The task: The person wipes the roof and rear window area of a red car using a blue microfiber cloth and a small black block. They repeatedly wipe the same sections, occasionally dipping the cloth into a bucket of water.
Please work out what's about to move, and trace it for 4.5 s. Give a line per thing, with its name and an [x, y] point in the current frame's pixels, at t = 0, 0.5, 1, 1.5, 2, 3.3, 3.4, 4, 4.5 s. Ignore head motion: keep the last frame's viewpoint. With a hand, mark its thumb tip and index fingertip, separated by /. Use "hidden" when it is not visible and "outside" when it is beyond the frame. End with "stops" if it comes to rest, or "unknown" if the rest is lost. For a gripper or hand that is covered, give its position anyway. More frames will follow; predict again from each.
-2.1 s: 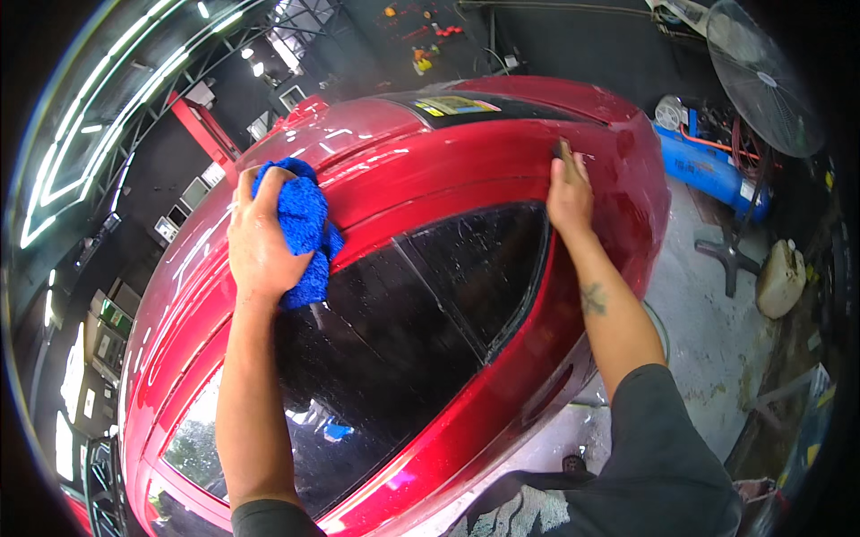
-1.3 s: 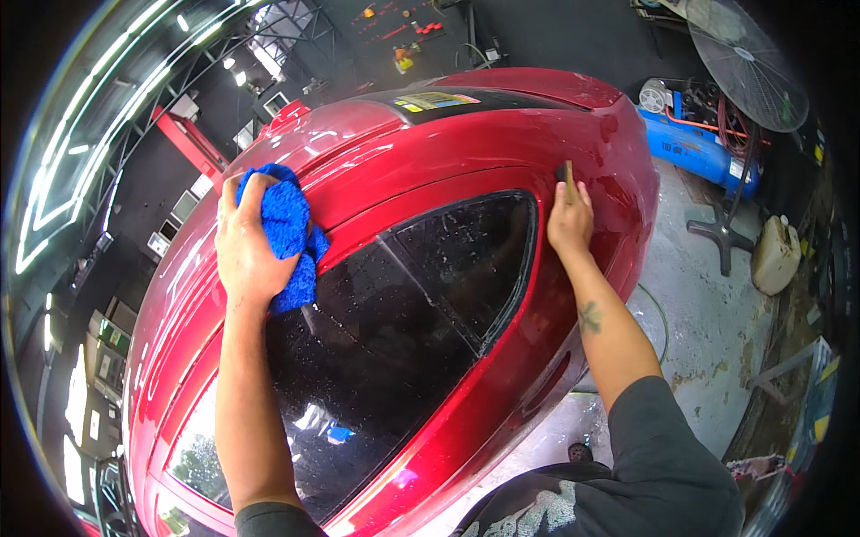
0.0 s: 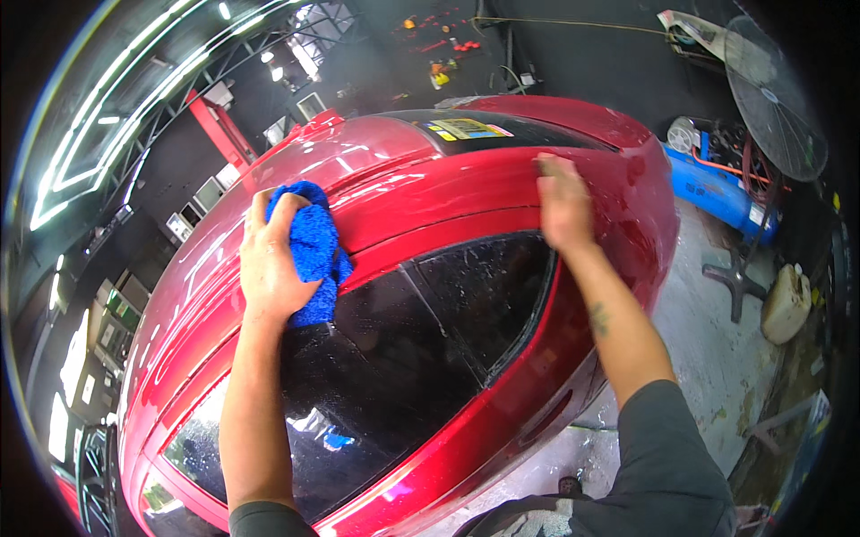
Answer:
blue microfiber cloth: [313, 250] [424, 216] [508, 179] [232, 315] [233, 327] [175, 410] [175, 407] [179, 406] [180, 402]
small black block: [544, 175] [559, 165] [559, 153] [433, 200] [252, 283] [312, 234] [325, 203] [337, 201] [367, 200]
left hand: [325, 244]/[305, 205] [428, 213]/[423, 182] [489, 175]/[492, 147] [243, 295]/[221, 282] [242, 315]/[217, 292] [175, 404]/[149, 390] [176, 399]/[151, 386] stops
right hand: [535, 181]/[535, 160] [561, 174]/[559, 151] [559, 169]/[555, 146] [446, 195]/[436, 174] [274, 270]/[266, 256] [250, 277]/[250, 256] [260, 262]/[263, 243] [315, 226]/[318, 209] [339, 221]/[335, 200]

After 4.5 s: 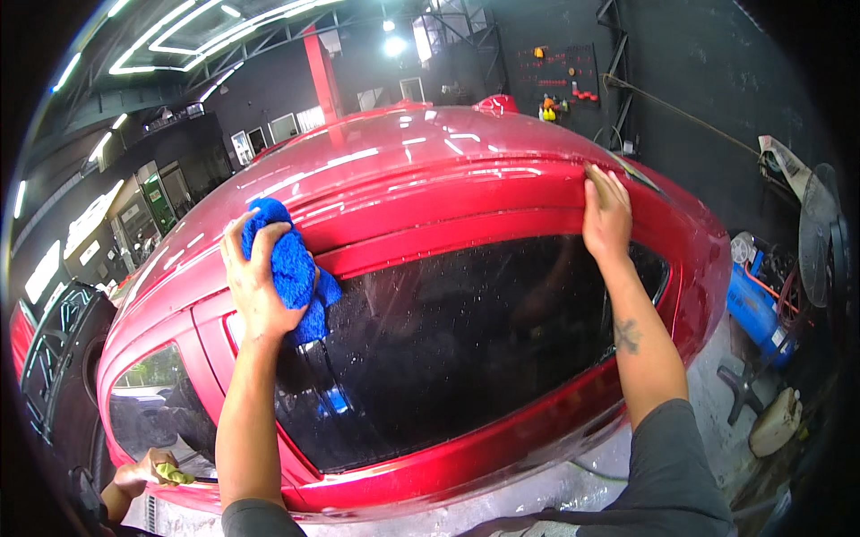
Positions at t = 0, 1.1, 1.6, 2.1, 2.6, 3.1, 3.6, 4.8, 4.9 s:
blue microfiber cloth: [294, 267] [285, 276] [279, 278] [278, 279] [268, 279] [261, 280] [260, 280] [266, 278] [256, 290]
small black block: [591, 180] [504, 221] [432, 257] [396, 264] [451, 247] [491, 233] [515, 235] [640, 206] [550, 207]
left hand: [290, 262]/[274, 230] [287, 263]/[271, 230] [290, 264]/[271, 230] [286, 261]/[269, 230] [275, 262]/[260, 233] [270, 267]/[256, 239] [265, 271]/[249, 241] [270, 269]/[256, 240] [264, 274]/[250, 244]
right hand: [564, 182]/[562, 167] [499, 228]/[496, 197] [451, 251]/[445, 214] [433, 251]/[423, 215] [489, 243]/[484, 205] [520, 236]/[519, 198] [535, 242]/[533, 203] [625, 201]/[625, 191] [560, 206]/[563, 187]

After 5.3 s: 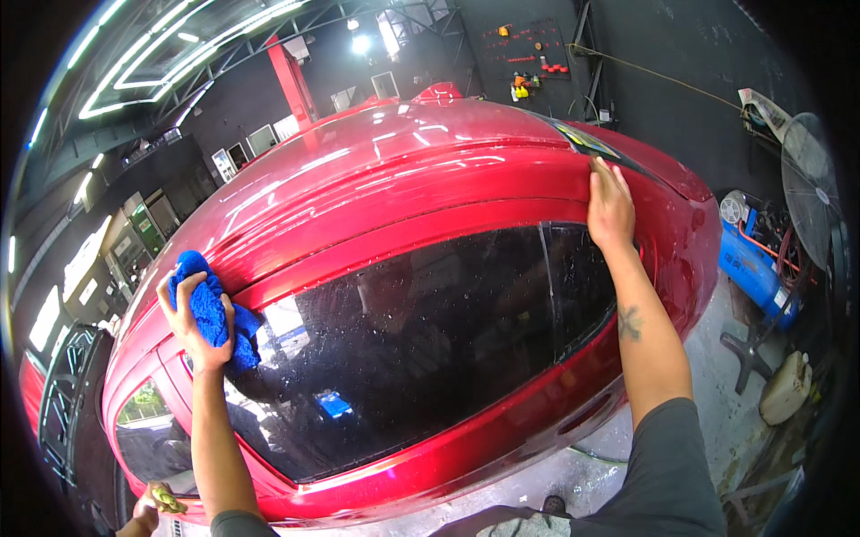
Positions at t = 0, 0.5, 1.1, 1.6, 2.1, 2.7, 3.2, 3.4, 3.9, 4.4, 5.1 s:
blue microfiber cloth: [214, 310] [224, 306] [589, 189] [287, 245] [212, 289] [223, 280] [213, 292] [244, 265] [208, 369] [175, 332] [298, 247]
small black block: [595, 175] [566, 187] [644, 166] [605, 173] [579, 170] [587, 164] [486, 188] [544, 169] [580, 164] [448, 190] [488, 187]
left hand: [222, 301]/[202, 276] [243, 281]/[219, 273] [578, 172]/[578, 158] [299, 220]/[281, 206] [227, 255]/[210, 251] [226, 254]/[206, 254] [219, 263]/[196, 255] [246, 260]/[213, 225] [208, 353]/[185, 348] [172, 313]/[155, 316] [295, 253]/[280, 231]
right hand: [576, 175]/[579, 166] [561, 189]/[560, 162] [636, 167]/[629, 158] [598, 181]/[596, 162] [576, 173]/[577, 160] [556, 168]/[563, 158] [483, 182]/[491, 169] [531, 172]/[528, 152] [552, 167]/[549, 148] [440, 191]/[431, 161] [492, 191]/[481, 163]

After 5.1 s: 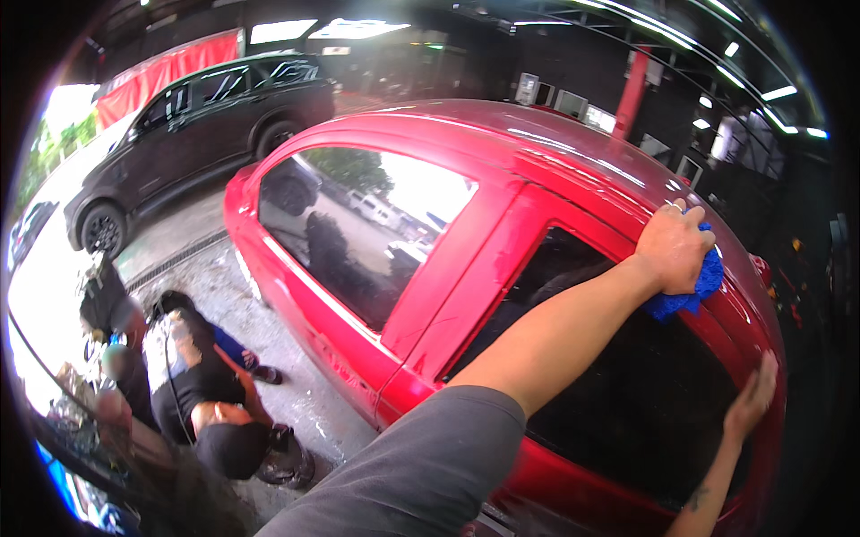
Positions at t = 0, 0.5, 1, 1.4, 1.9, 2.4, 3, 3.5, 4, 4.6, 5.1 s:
blue microfiber cloth: [699, 279] [560, 310] [553, 309] [539, 314] [550, 323] [514, 365] [420, 379] [471, 298] [436, 242] [363, 236] [562, 288]
small black block: [759, 372] [616, 258] [740, 344] [771, 397] [749, 346] [711, 287] [702, 293] stops
left hand: [695, 280]/[700, 257] [562, 321]/[571, 298] [550, 320]/[565, 300] [541, 331]/[551, 309] [550, 336]/[554, 320] [515, 375]/[510, 362] [407, 367]/[425, 316] [463, 281]/[497, 217] [427, 239]/[454, 177] [370, 226]/[367, 179] [566, 282]/[594, 258]
right hand: [759, 377]/[770, 356] [629, 259]/[637, 229] [732, 347]/[744, 322] [766, 398]/[777, 382] [730, 318]/[740, 294] [706, 280]/[716, 259] [703, 288]/[712, 264] [702, 289]/[711, 265] [707, 293]/[715, 269] [709, 291]/[717, 271] [705, 286]/[715, 266]

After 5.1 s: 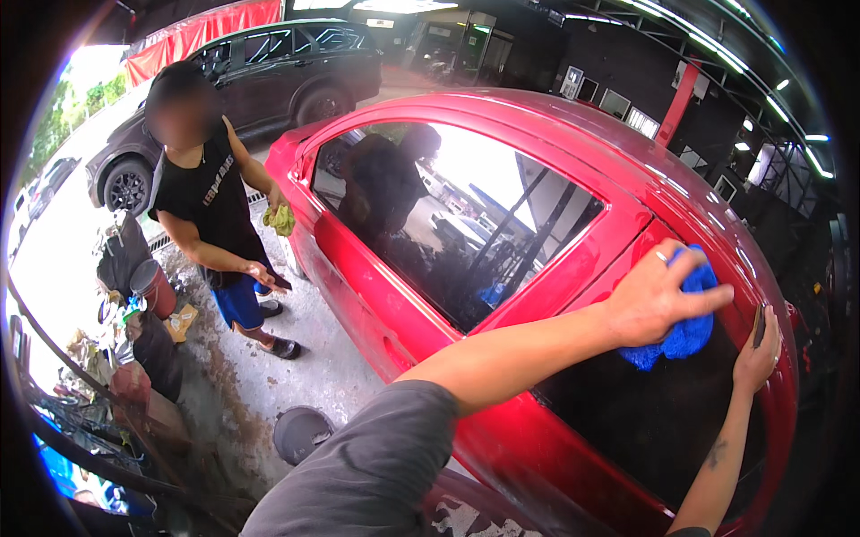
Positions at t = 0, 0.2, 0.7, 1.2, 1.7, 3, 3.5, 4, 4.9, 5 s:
blue microfiber cloth: [683, 314] [646, 321] [620, 342] [555, 401] [590, 312] [635, 333] [635, 331] [632, 326] [627, 329] [623, 326]
small black block: [759, 326] [755, 320] [753, 322] [754, 327] [747, 326] [650, 209] [640, 215] [636, 202] [652, 236] [666, 245]
left hand: [683, 308]/[718, 294] [636, 347]/[659, 339] [601, 364]/[635, 356] [568, 397]/[562, 356] [615, 330]/[615, 273] [617, 342]/[653, 332] [620, 342]/[654, 330] [622, 341]/[653, 329] [614, 346]/[647, 333] [614, 346]/[645, 333]
right hand: [760, 321]/[770, 305] [758, 318]/[767, 301] [756, 320]/[766, 302] [757, 324]/[765, 306] [750, 326]/[764, 306] [654, 218]/[663, 189] [648, 222]/[647, 189] [648, 217]/[645, 181] [659, 242]/[649, 200] [668, 251]/[662, 210]

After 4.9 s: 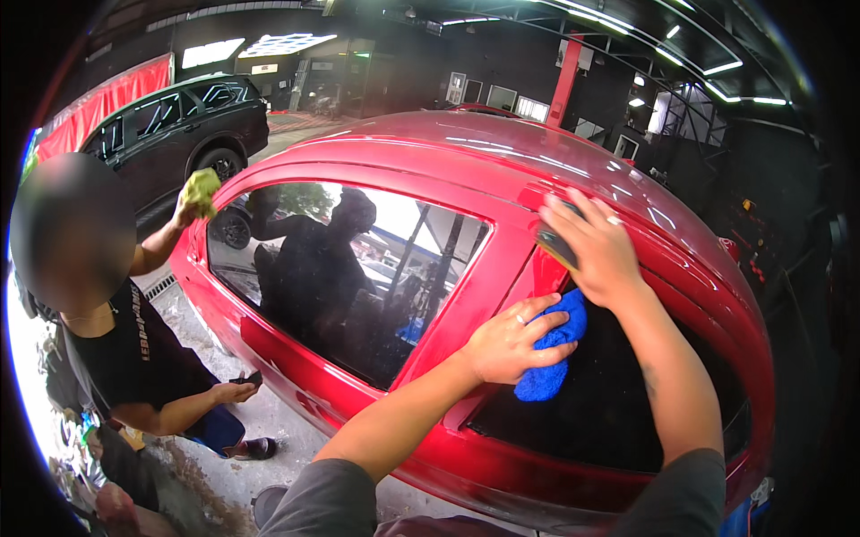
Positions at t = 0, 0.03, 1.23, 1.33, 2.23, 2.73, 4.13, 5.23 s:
small black block: [558, 244] [576, 250] [553, 241] [516, 221] [671, 276] [520, 204] [675, 294] [582, 250]
left hand: [545, 367]/[576, 348] [544, 366]/[574, 348] [547, 367]/[575, 352] [545, 366]/[573, 350] [546, 367]/[572, 349] [544, 369]/[573, 350] [557, 347]/[570, 330] [537, 353]/[545, 341]
right hand: [567, 248]/[547, 208] [580, 255]/[564, 215] [557, 237]/[552, 202] [526, 229]/[518, 191] [669, 277]/[670, 247] [546, 220]/[546, 186] [677, 288]/[690, 263] [586, 249]/[603, 214]

